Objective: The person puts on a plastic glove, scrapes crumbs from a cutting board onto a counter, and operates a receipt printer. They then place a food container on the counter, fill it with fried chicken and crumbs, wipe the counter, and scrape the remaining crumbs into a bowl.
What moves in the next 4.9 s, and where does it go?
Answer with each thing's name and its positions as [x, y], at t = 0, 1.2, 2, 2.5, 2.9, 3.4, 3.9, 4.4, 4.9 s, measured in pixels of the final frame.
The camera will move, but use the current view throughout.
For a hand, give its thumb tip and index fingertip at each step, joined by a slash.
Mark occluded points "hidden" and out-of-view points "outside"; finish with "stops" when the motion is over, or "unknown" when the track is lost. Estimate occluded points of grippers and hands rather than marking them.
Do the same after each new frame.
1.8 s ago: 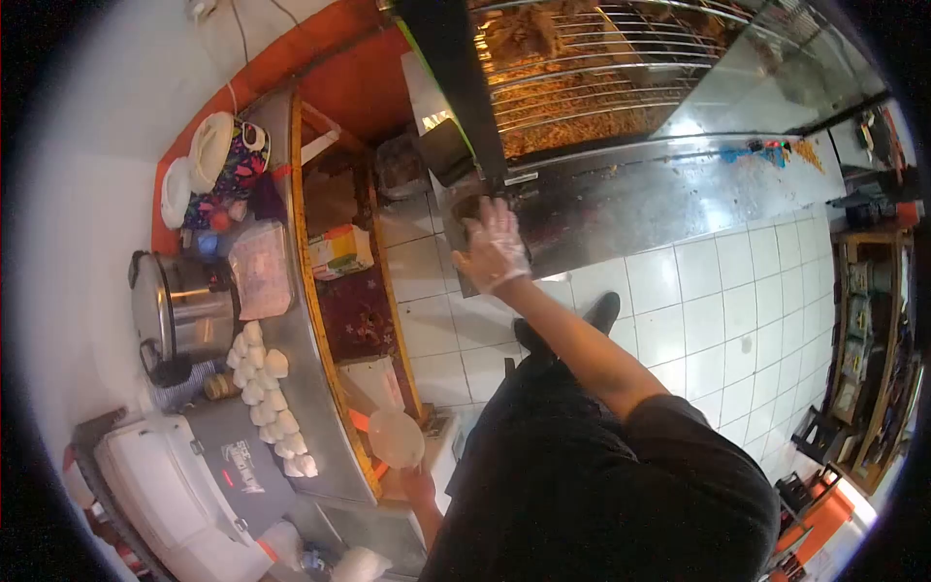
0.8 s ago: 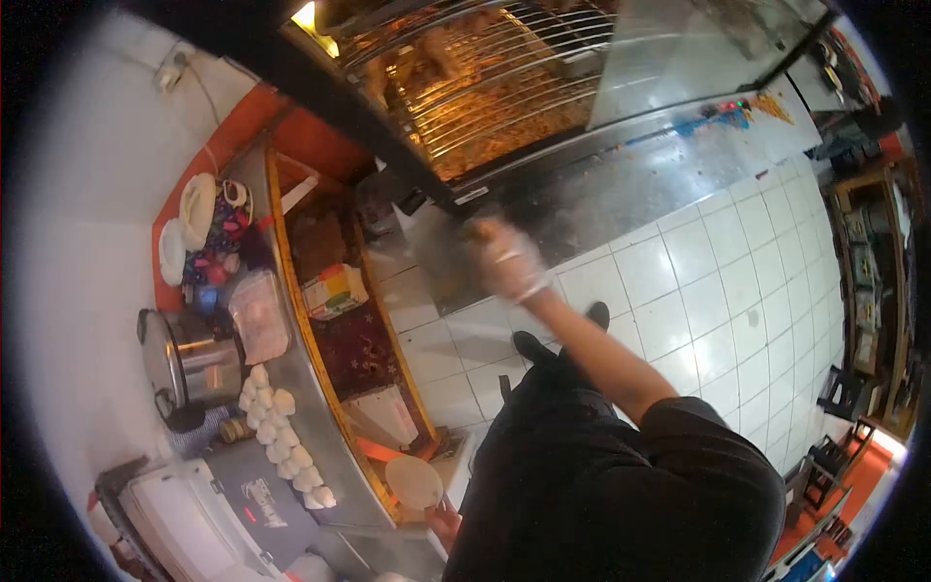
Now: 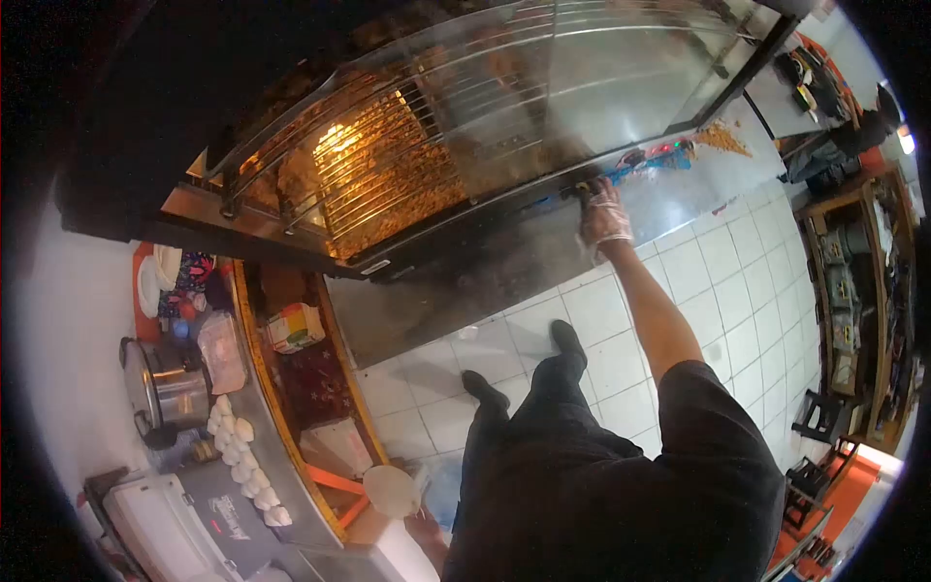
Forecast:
round translucent plastic bowl: [391, 490] [434, 521] [568, 425] [611, 386] [666, 244] [686, 185] stops
dark yellow-green cleaning cloth: [585, 196] [501, 235] [704, 160] [676, 175] [715, 166] stops
white cutting board stacked with knife, stone pestle and mortar: hidden [715, 56] [715, 56] [715, 56] [715, 56] [715, 56] [715, 56] [693, 52] [705, 55]
left hand: [414, 507]/[413, 501] [461, 536]/[456, 524] [583, 451]/[573, 439] [629, 412]/[610, 405] [676, 280]/[661, 280] [703, 218]/[693, 225] [671, 87]/[661, 77] [651, 60]/[651, 55] [662, 61]/[659, 59]
right hand: [589, 208]/[584, 189] [516, 255]/[503, 233] [713, 163]/[715, 143] [699, 189]/[687, 175] [739, 145]/[729, 132] [763, 122]/[755, 122] [741, 87]/[736, 82] [722, 82]/[722, 74] [726, 81]/[726, 75]

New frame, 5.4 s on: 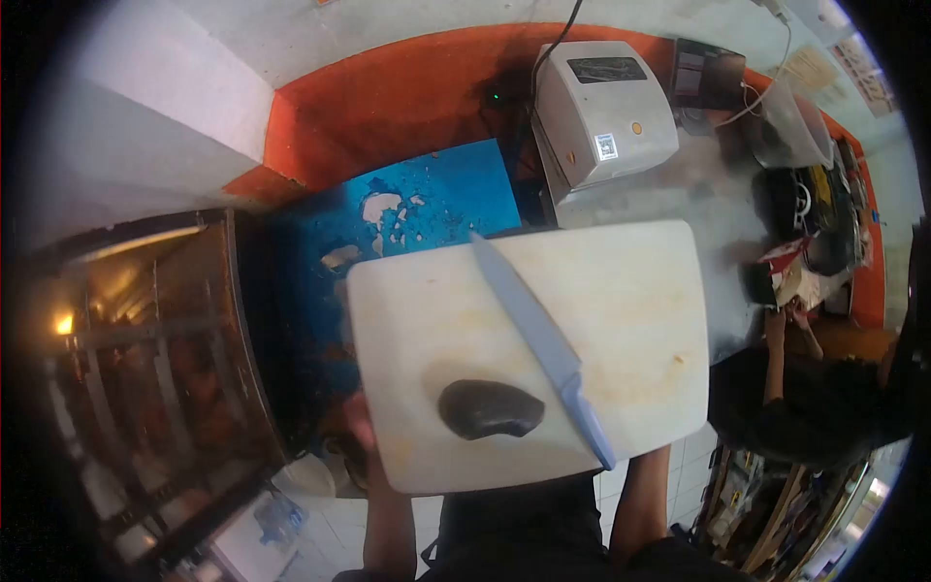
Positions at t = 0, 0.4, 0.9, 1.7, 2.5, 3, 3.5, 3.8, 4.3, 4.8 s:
round translucent plastic bowl: [307, 477] [307, 477] [307, 477] [307, 477] [307, 477] [298, 480] [315, 528] [316, 535] [327, 536] [331, 523]
dark yellow-green cleaning cloth: [366, 469] [366, 469] [366, 469] [366, 469] [346, 458] [366, 364] [394, 207] [303, 254] [330, 318] [342, 383]
white cutting board stacked with knife, stone pestle and mortar: [531, 356] [635, 319] [638, 293] [635, 270] [647, 295] stops
left hand: [350, 394]/[377, 376] [487, 383]/[511, 379] [518, 346]/[552, 335] [441, 452]/[462, 406] [383, 553]/[383, 542] [310, 503]/[301, 494] [335, 553]/[325, 544] [345, 561]/[333, 553] [361, 558]/[352, 552] [347, 546]/[338, 532]
right hand: [652, 356]/[674, 334] [710, 345]/[724, 326] [707, 314]/[717, 293] [707, 346]/[722, 331] [343, 502]/[328, 479] [376, 398]/[356, 379] [374, 194]/[364, 172] [310, 252]/[294, 247] [307, 345]/[285, 341] [339, 421]/[324, 423]

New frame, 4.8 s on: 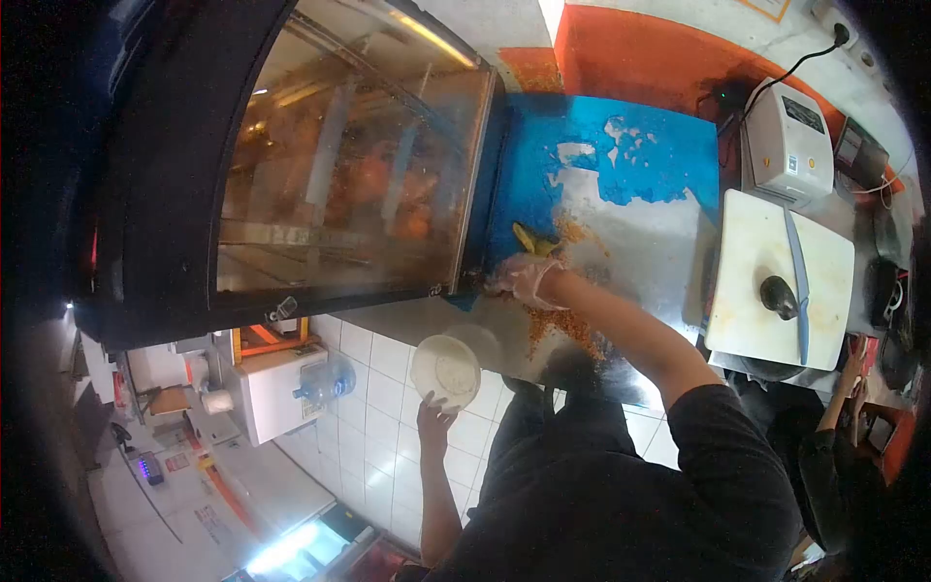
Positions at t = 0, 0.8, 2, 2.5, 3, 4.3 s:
round translucent plastic bowl: [445, 372] [431, 391] [432, 380] [438, 389] [427, 414] [516, 402]
dark yellow-green cleaning cloth: [527, 250] [563, 203] [599, 260] [664, 221] [676, 250] [631, 365]
left hand: [437, 406]/[433, 390] [428, 422]/[427, 408] [425, 413]/[423, 396] [427, 417]/[425, 401] [412, 434]/[412, 417] [489, 413]/[489, 395]
right hand: [511, 279]/[493, 277] [576, 215]/[555, 197] [615, 256]/[606, 243] [676, 233]/[664, 211] [674, 250]/[682, 230] [635, 392]/[641, 376]

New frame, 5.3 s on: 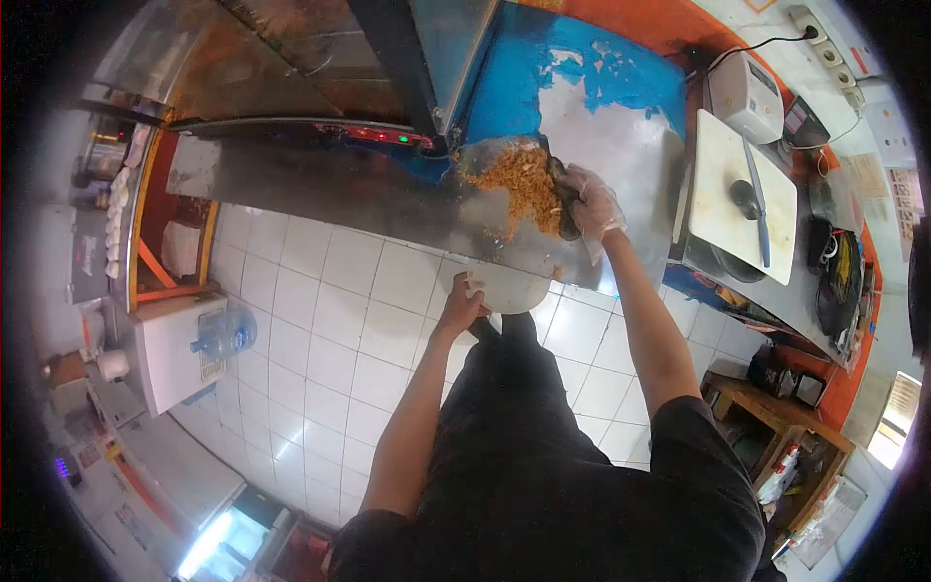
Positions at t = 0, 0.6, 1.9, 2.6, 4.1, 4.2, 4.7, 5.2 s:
round translucent plastic bowl: [509, 285] [521, 289] [511, 278] [497, 275] [472, 275] [470, 273] [459, 272] [455, 279]
dark yellow-green cleaning cloth: [564, 198] [561, 256] [522, 203] [548, 173] [487, 187] [489, 168] [462, 191] [444, 270]
left hand: [480, 292]/[470, 272] [495, 298]/[488, 280] [483, 292]/[471, 273] [471, 289]/[459, 273] [449, 293]/[440, 277] [448, 295]/[437, 278] [437, 292]/[429, 275] [440, 287]/[431, 273]
right hand: [582, 204]/[564, 176] [572, 267]/[566, 243] [542, 226]/[516, 205] [555, 183]/[548, 150] [506, 183]/[497, 147] [507, 160]/[508, 129] [469, 198]/[448, 174] [471, 265]/[451, 264]

